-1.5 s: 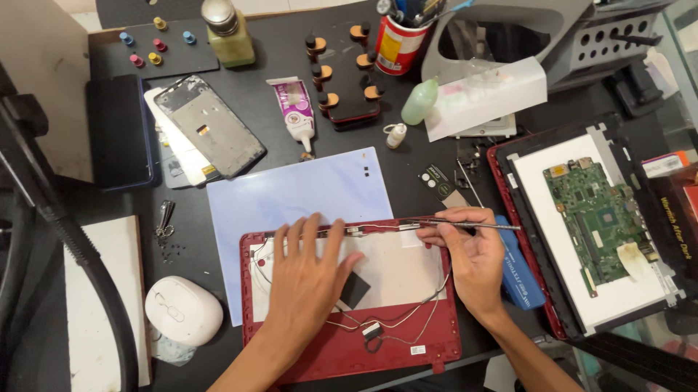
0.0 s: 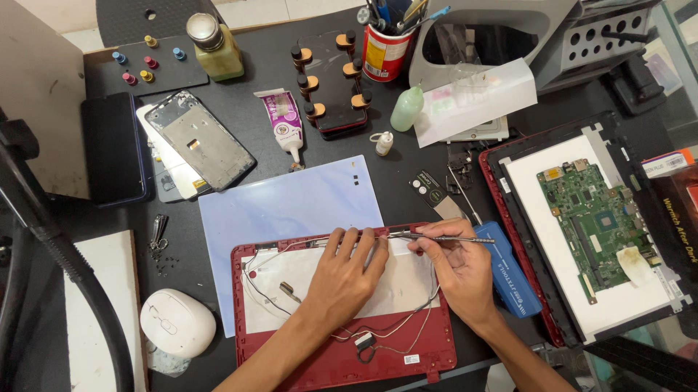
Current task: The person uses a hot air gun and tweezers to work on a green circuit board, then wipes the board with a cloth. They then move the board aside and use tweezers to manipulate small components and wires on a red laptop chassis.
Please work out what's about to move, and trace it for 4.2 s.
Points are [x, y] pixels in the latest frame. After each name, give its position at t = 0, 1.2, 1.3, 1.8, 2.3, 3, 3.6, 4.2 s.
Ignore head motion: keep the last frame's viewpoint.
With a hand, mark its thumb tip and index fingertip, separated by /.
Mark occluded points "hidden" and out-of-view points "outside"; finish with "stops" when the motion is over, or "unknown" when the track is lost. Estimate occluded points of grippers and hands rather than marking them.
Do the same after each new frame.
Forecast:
thin metal hand tool: [445, 238] [445, 235] [445, 235] [445, 235] [446, 235] [446, 235] [428, 271] [411, 287]
left hand: [372, 263]/[380, 238] [379, 262]/[382, 239] [378, 261]/[381, 239] [357, 239]/[356, 232] [334, 241]/[338, 238] [343, 251]/[360, 235] [354, 262]/[363, 242] [357, 239]/[352, 237]
right hand: [424, 245]/[427, 235] [426, 244]/[429, 233] [426, 244]/[428, 233] [426, 243]/[429, 234] [425, 242]/[430, 232] [426, 243]/[429, 232] [407, 265]/[413, 259] [394, 280]/[396, 269]

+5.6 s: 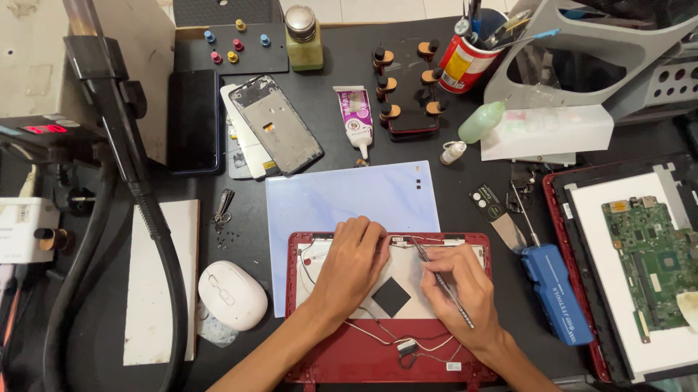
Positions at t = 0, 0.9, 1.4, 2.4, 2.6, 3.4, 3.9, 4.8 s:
thin metal hand tool: [444, 284] [444, 284] [443, 285] [447, 291] [445, 285] [459, 282] [465, 273] [448, 196]
thin white antenna wire: [390, 236] [393, 237] [403, 238] [413, 240] [407, 236] [407, 235] [384, 232] [382, 233]
left hand: [386, 243]/[381, 239] [388, 244]/[382, 239] [398, 256]/[403, 241] [400, 250]/[410, 235] [396, 239]/[401, 235] [404, 234]/[396, 234] [380, 236]/[373, 235] [380, 242]/[374, 237]
right hand: [426, 271]/[432, 263] [427, 272]/[434, 265] [428, 275]/[432, 265] [427, 275]/[434, 265] [428, 275]/[433, 264] [434, 267]/[442, 261] [440, 257]/[448, 250] [433, 205]/[431, 193]

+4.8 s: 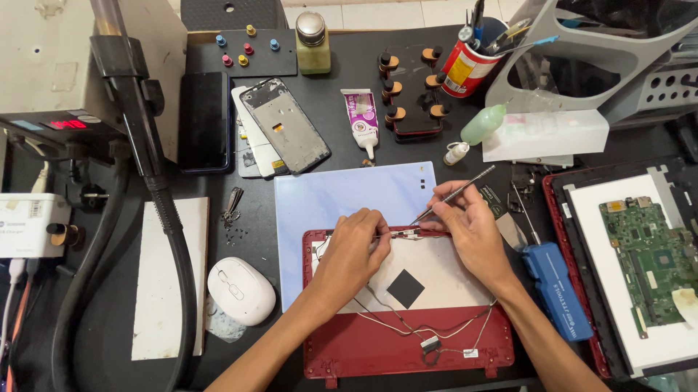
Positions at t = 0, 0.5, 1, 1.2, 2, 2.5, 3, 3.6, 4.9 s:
thin metal hand tool: [453, 195] [453, 197] [453, 199] [454, 200] [455, 205] [458, 203] [420, 254] [415, 250] [412, 251]
left hand: [386, 239]/[380, 234] [388, 239]/[382, 236] [391, 235]/[383, 235] [393, 228]/[386, 229] [398, 218]/[392, 218] [390, 230]/[382, 229] [388, 234]/[378, 231] [382, 231]/[376, 230] [382, 226]/[375, 225]
right hand: [438, 204]/[435, 192] [436, 209]/[435, 200] [434, 212]/[434, 204] [435, 215]/[436, 205] [434, 216]/[436, 208] [439, 215]/[439, 205] [416, 256]/[409, 233] [413, 257]/[401, 231] [413, 258]/[398, 233]

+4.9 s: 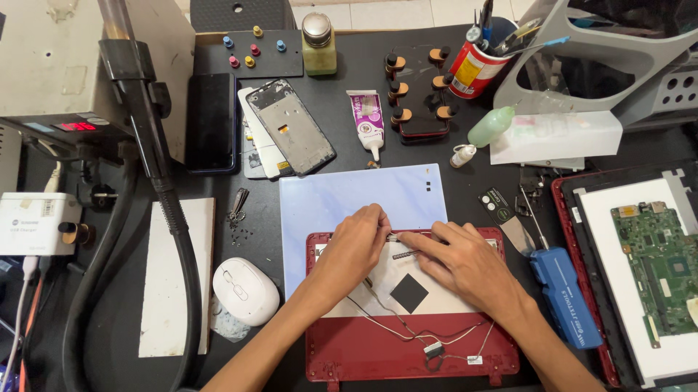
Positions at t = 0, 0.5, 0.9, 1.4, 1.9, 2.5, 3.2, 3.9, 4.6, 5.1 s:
thin metal hand tool: [417, 253] [416, 252] [415, 252] [413, 249] [413, 248] [413, 249] [394, 246] [389, 249] stops
thin white antenna wire: [390, 233] [391, 233] [385, 232] [382, 234] [382, 233] [379, 233] [358, 233] [356, 235] stops
left hand: [386, 227]/[380, 226] [386, 232]/[380, 230] [373, 228]/[372, 225] [374, 234]/[369, 232] [376, 228]/[370, 228] [370, 228]/[365, 228] [349, 237]/[345, 234] [350, 238]/[344, 238] [353, 245]/[349, 242] [350, 239]/[341, 237]
right hand: [418, 260]/[403, 235] [419, 262]/[402, 236] [419, 262]/[402, 235] [420, 262]/[396, 234] [420, 264]/[395, 234] [419, 262]/[395, 233] [398, 262]/[380, 229] [393, 261]/[370, 229] [395, 265]/[369, 232] [395, 268]/[361, 234]

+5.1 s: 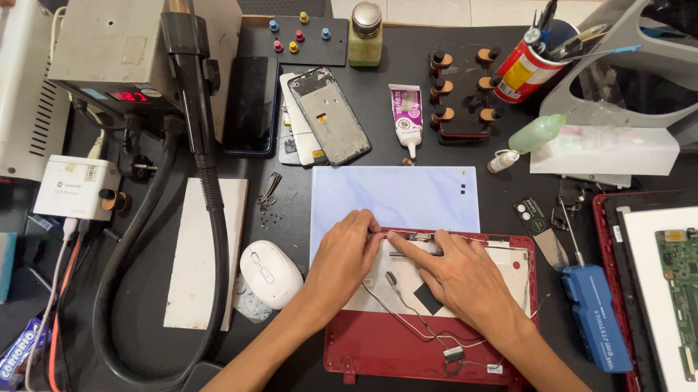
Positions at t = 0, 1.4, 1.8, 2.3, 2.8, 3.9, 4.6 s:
red laptop lid chassis: [431, 305] [430, 303] [430, 301] [450, 297] stops
thin metal hand tool: [418, 255] [418, 254] [419, 253] [442, 246] [440, 246] [439, 247] [414, 255]
thin white antenna wire: [383, 233] [377, 233] [360, 229] [345, 226] [362, 222] [351, 214] [357, 224]
left hand: [380, 235]/[371, 232] [373, 232]/[366, 230] [356, 227]/[349, 228] [344, 226]/[337, 220] [370, 236]/[358, 230] [352, 207]/[350, 209] [359, 225]/[352, 223]
right hand: [421, 269]/[390, 231] [422, 269]/[393, 231] [422, 268]/[395, 232] [446, 262]/[417, 221] [443, 261]/[418, 223] [444, 263]/[420, 223] [411, 260]/[392, 227]

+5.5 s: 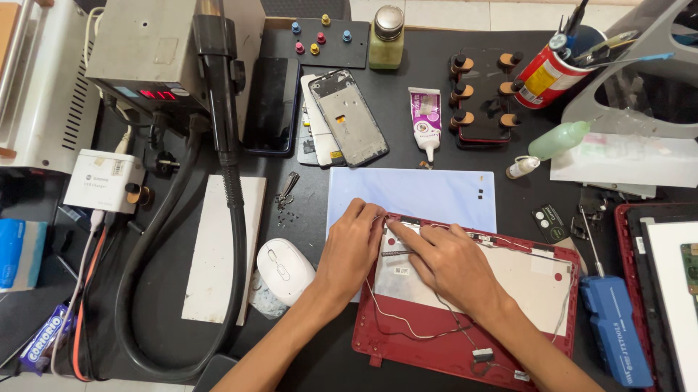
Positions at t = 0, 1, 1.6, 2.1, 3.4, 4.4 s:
thin metal hand tool: [410, 252] [409, 248] [446, 246] [446, 254] [427, 247] [409, 247]
right hand: [411, 254]/[394, 219] [409, 254]/[393, 215] [429, 247]/[421, 221] [445, 263]/[432, 237] [428, 261]/[408, 222] [412, 255]/[393, 218]

